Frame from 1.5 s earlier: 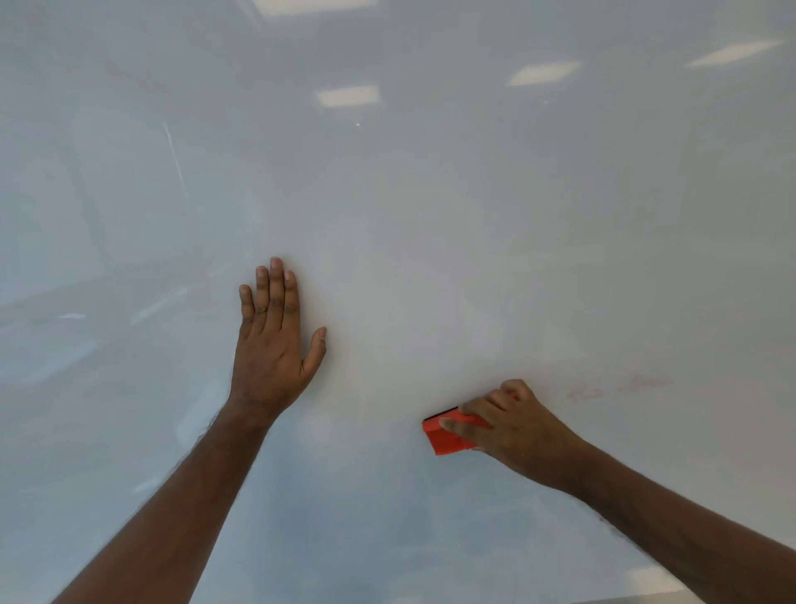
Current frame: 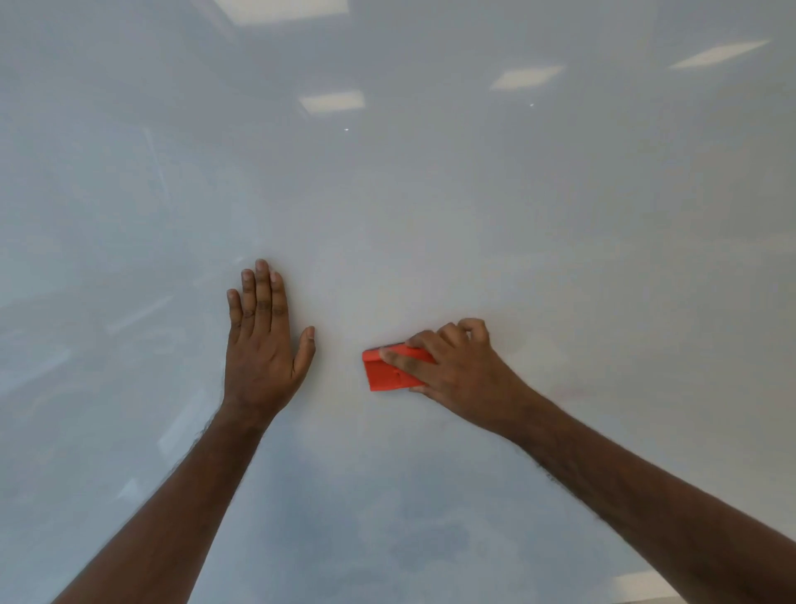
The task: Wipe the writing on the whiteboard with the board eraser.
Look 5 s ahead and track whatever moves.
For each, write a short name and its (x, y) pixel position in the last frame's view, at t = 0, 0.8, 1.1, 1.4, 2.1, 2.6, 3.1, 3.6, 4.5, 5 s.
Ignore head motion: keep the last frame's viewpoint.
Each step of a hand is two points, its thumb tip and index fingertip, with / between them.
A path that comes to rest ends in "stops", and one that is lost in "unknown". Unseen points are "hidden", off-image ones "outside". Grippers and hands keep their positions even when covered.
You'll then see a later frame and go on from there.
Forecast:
red board eraser: (410, 366) (500, 347) (473, 388) (508, 418) (541, 322) (615, 392) (584, 372) (622, 393) (484, 271) (336, 372)
left hand: (304, 322)/(265, 271) (331, 336)/(285, 290) (336, 342)/(292, 297) (336, 343)/(291, 298) (345, 344)/(297, 301) (342, 348)/(297, 302) (349, 352)/(300, 307) (344, 356)/(301, 310) (339, 370)/(312, 320) (286, 434)/(267, 384)
right hand: (412, 381)/(390, 343) (495, 360)/(484, 320) (468, 401)/(452, 369) (507, 430)/(486, 404) (536, 340)/(532, 300) (613, 408)/(607, 374) (562, 386)/(593, 362) (601, 403)/(631, 387) (457, 281)/(502, 267) (335, 395)/(344, 345)

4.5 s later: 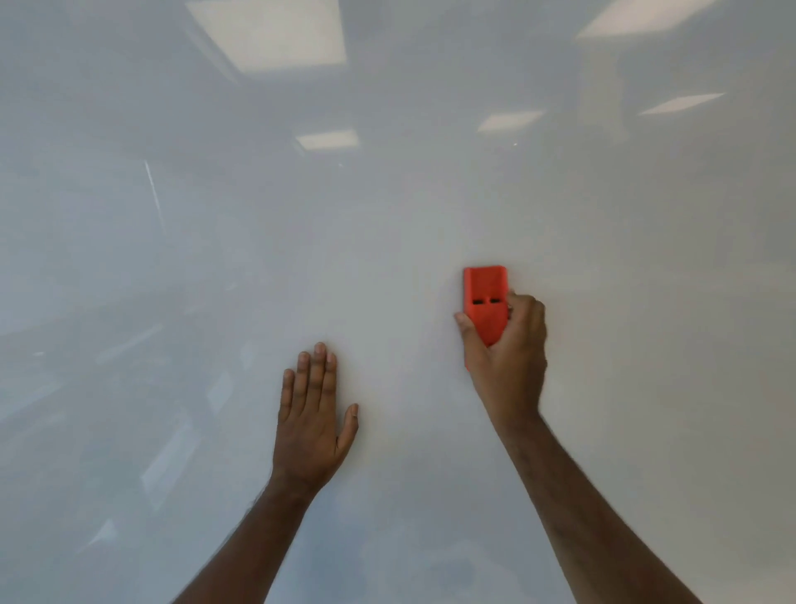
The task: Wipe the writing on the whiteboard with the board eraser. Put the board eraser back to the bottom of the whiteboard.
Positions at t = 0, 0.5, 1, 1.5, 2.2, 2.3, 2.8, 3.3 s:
red board eraser: (486, 306) (345, 402) (358, 544) outside outside outside outside outside
left hand: (347, 401)/(322, 352) (294, 465)/(276, 415) outside/(292, 544) outside/(305, 603) outside outside outside outside
right hand: (462, 315)/(502, 302) (344, 426)/(353, 376) (360, 575)/(354, 520) outside outside outside outside outside

